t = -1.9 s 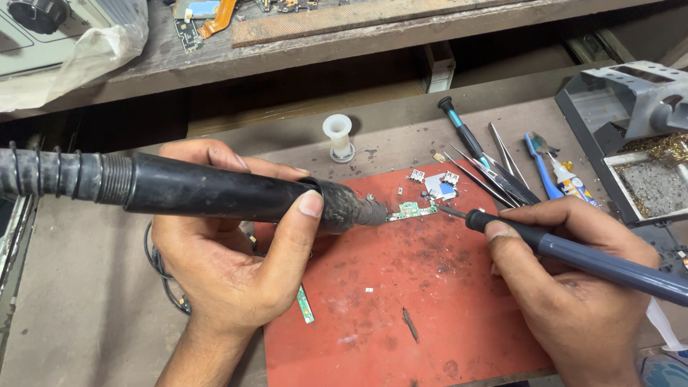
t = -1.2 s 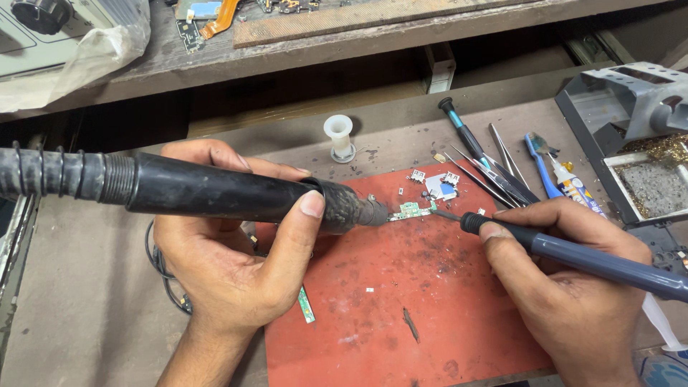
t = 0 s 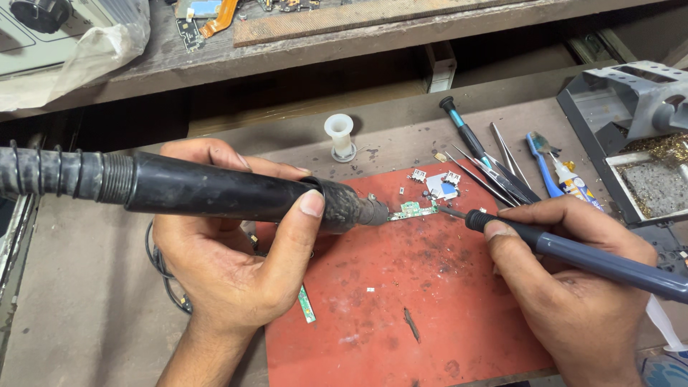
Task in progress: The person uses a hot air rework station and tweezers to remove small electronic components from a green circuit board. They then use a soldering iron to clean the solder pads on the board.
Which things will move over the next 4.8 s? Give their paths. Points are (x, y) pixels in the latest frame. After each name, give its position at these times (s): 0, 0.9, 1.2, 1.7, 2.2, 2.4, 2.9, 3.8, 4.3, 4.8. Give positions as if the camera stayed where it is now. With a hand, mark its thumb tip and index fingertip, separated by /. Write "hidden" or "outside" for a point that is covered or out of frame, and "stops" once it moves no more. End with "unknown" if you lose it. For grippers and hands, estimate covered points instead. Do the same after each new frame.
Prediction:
blue-gray soldering iron: (562, 250) (557, 254) (558, 255) (556, 253) (556, 253) (557, 253) (559, 253) (561, 254) (557, 255) (551, 258)
right hand: (499, 226)/(504, 217) (491, 232)/(497, 221) (493, 232)/(497, 222) (490, 232)/(495, 222) (491, 232)/(495, 221) (491, 231)/(496, 221) (493, 230)/(499, 219) (494, 230)/(500, 219) (490, 233)/(496, 222) (478, 236)/(485, 222)

